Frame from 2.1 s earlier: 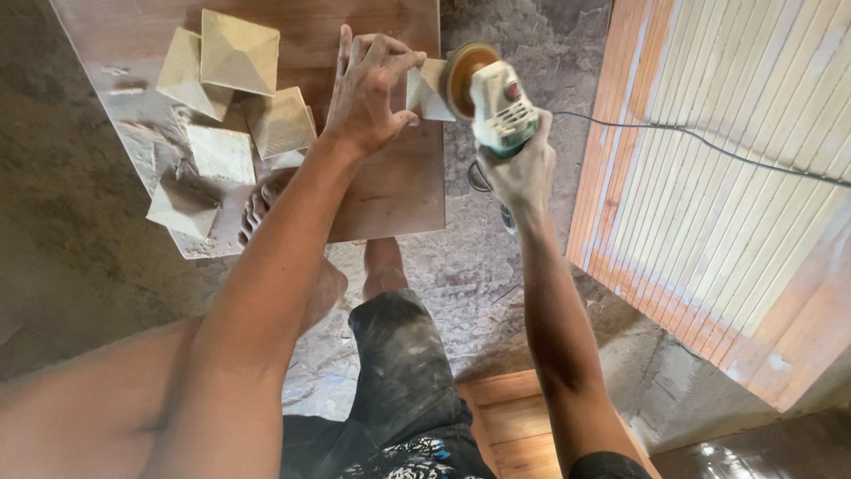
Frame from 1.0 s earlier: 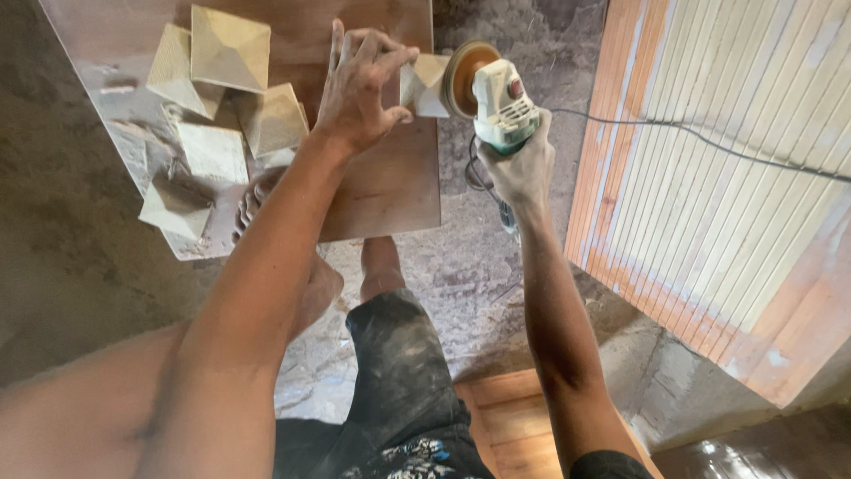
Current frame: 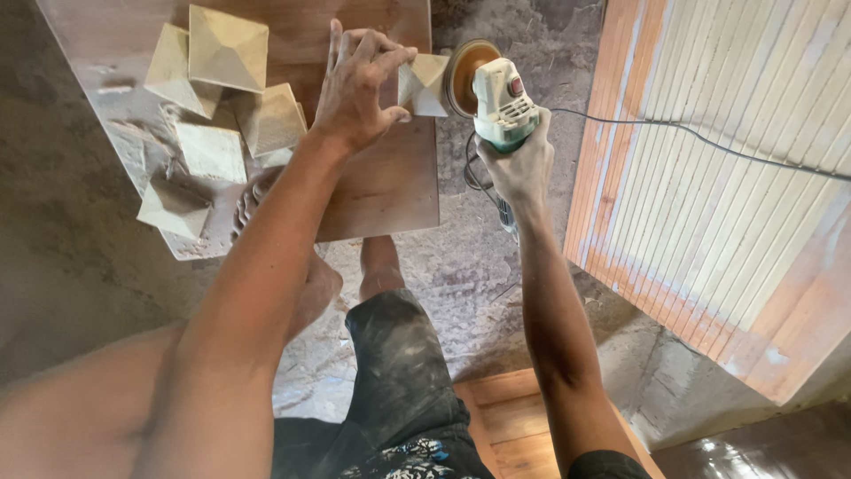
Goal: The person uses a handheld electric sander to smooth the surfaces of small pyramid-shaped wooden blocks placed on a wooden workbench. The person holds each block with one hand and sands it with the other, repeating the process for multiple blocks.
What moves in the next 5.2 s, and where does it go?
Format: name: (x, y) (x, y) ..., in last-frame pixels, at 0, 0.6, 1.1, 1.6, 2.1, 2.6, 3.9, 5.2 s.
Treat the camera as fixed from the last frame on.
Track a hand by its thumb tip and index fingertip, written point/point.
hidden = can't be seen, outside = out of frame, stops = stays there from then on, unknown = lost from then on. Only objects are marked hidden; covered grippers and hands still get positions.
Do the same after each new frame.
handheld electric disc sander: (501, 112) (531, 124) (500, 117) (488, 115) (500, 107) (490, 114) (494, 116) (528, 130)
left hand: (407, 122)/(415, 57) (423, 122)/(383, 62) (407, 122)/(407, 60) (407, 120)/(411, 59) (405, 122)/(409, 61) (408, 121)/(409, 58) (406, 117)/(410, 56) (369, 82)/(392, 18)
right hand: (480, 140)/(519, 114) (503, 148)/(547, 125) (479, 149)/(516, 116) (479, 144)/(515, 106) (476, 141)/(515, 113) (476, 140)/(512, 107) (478, 136)/(516, 108) (504, 150)/(542, 133)

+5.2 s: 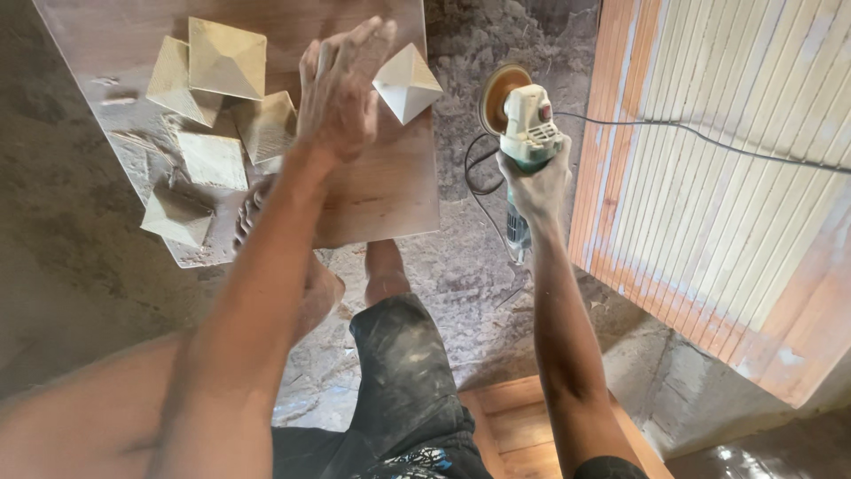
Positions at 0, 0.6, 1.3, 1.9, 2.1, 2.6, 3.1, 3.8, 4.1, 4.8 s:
handheld electric disc sander: (527, 133) (487, 125) (484, 125) (490, 117) (498, 112) (490, 115) (498, 119) (525, 162) (531, 163) (493, 130)
pyramid-shaped wooden block: (407, 84) (414, 93) (411, 97) (417, 97) (423, 94) (422, 95) (426, 93) outside stops
pyramid-shaped wooden block: (226, 57) (226, 57) (226, 57) (226, 57) (226, 57) (226, 57) (226, 57) (242, 47) (362, 53) (435, 84)
left hand: (367, 88)/(390, 24) (405, 124)/(407, 62) (406, 125)/(409, 64) (407, 127)/(408, 64) (406, 128)/(409, 68) (407, 128)/(410, 64) (406, 131)/(406, 68) (288, 61)/outside (371, 97)/(331, 27) (426, 123)/(435, 64)
right hand: (503, 153)/(540, 136) (472, 152)/(509, 118) (473, 150)/(508, 116) (475, 142)/(512, 114) (477, 142)/(513, 119) (476, 141)/(509, 115) (479, 147)/(514, 123) (501, 173)/(537, 153) (505, 173)/(537, 147) (475, 143)/(489, 107)

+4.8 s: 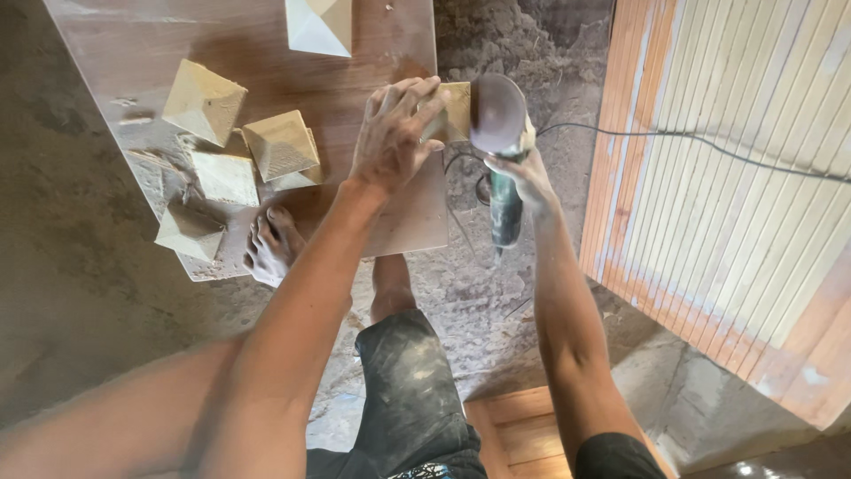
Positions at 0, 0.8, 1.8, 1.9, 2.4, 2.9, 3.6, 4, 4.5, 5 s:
handheld electric disc sander: (503, 152) (492, 178) (499, 172) (504, 171) (514, 145) (518, 133) (519, 153) (517, 151) (537, 186) (510, 140)
right hand: (485, 164)/(499, 129) (478, 188)/(485, 151) (483, 183)/(486, 153) (487, 182)/(494, 146) (496, 165)/(520, 122) (498, 157)/(523, 116) (497, 174)/(523, 130) (493, 173)/(515, 128) (520, 198)/(538, 169) (488, 151)/(497, 130)

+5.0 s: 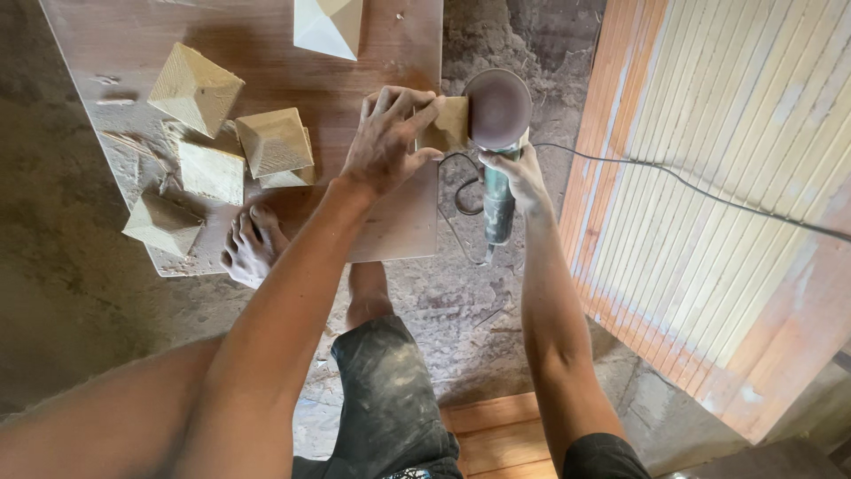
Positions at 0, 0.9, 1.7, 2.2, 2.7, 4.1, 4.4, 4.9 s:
handheld electric disc sander: (500, 149) (500, 159) (514, 184) (520, 135) (522, 167) (532, 131) (532, 166) (499, 147)
pyramid-shaped wooden block: (445, 124) (448, 122) (443, 130) (457, 114) (458, 110) (455, 119) (443, 115) (453, 121)
left hand: (440, 160)/(445, 97) (439, 160)/(444, 99) (434, 169)/(438, 113) (439, 151)/(447, 95) (443, 147)/(452, 89) (432, 129)/(455, 93) (442, 154)/(432, 88) (442, 156)/(449, 98)
right hand: (479, 158)/(487, 138) (481, 177)/(492, 144) (490, 200)/(519, 161) (495, 157)/(531, 118) (503, 192)/(536, 152) (509, 154)/(540, 115) (511, 180)/(523, 158) (485, 165)/(489, 138)

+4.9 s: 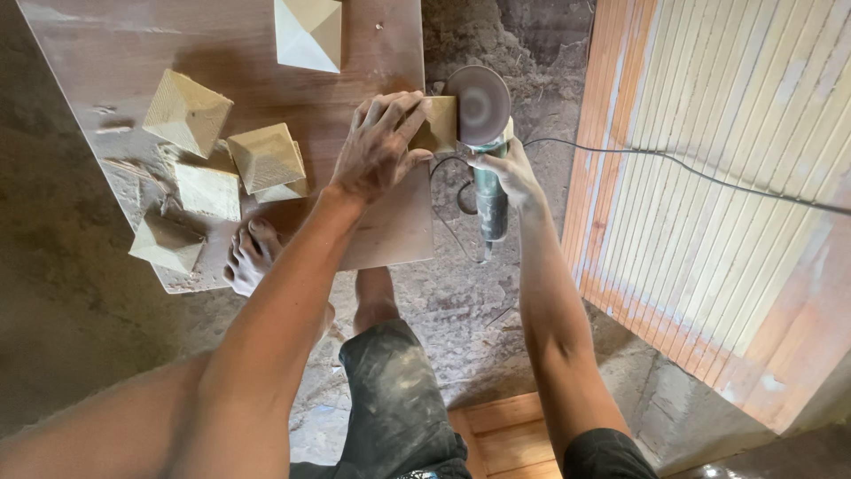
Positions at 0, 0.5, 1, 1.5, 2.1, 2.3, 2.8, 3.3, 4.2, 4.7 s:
handheld electric disc sander: (487, 146) (490, 189) (492, 139) (507, 156) (503, 165) (503, 184) (504, 137) (524, 195) (485, 172) (493, 146)
left hand: (429, 158)/(430, 101) (430, 158)/(429, 101) (432, 158)/(431, 100) (435, 154)/(429, 97) (435, 149)/(432, 95) (435, 150)/(432, 94) (432, 142)/(433, 88) (418, 141)/(441, 119) (427, 165)/(440, 119) (428, 161)/(441, 115)
right hand: (473, 164)/(476, 138) (476, 207)/(483, 168) (478, 163)/(483, 132) (488, 182)/(511, 142) (487, 190)/(515, 150) (484, 204)/(517, 164) (490, 164)/(517, 120) (504, 213)/(526, 182) (471, 192)/(471, 164) (479, 169)/(482, 143)

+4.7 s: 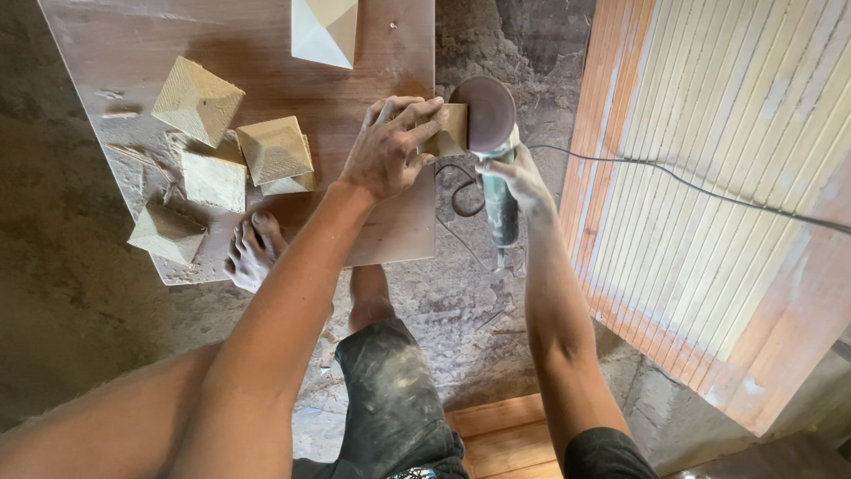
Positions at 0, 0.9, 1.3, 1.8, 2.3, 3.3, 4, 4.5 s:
handheld electric disc sander: (493, 152) (505, 163) (505, 165) (505, 159) (496, 207) (501, 159) stops
left hand: (431, 164)/(446, 119) (433, 163)/(446, 116) (431, 163)/(447, 122) (428, 158)/(448, 116) (427, 164)/(440, 118) (420, 165)/(428, 110) stops
right hand: (479, 173)/(482, 149) (490, 184)/(510, 141) (489, 190)/(519, 154) (490, 181)/(521, 143) (486, 231)/(512, 198) (486, 184)/(519, 156) (486, 183)/(516, 158) (484, 186)/(519, 165)

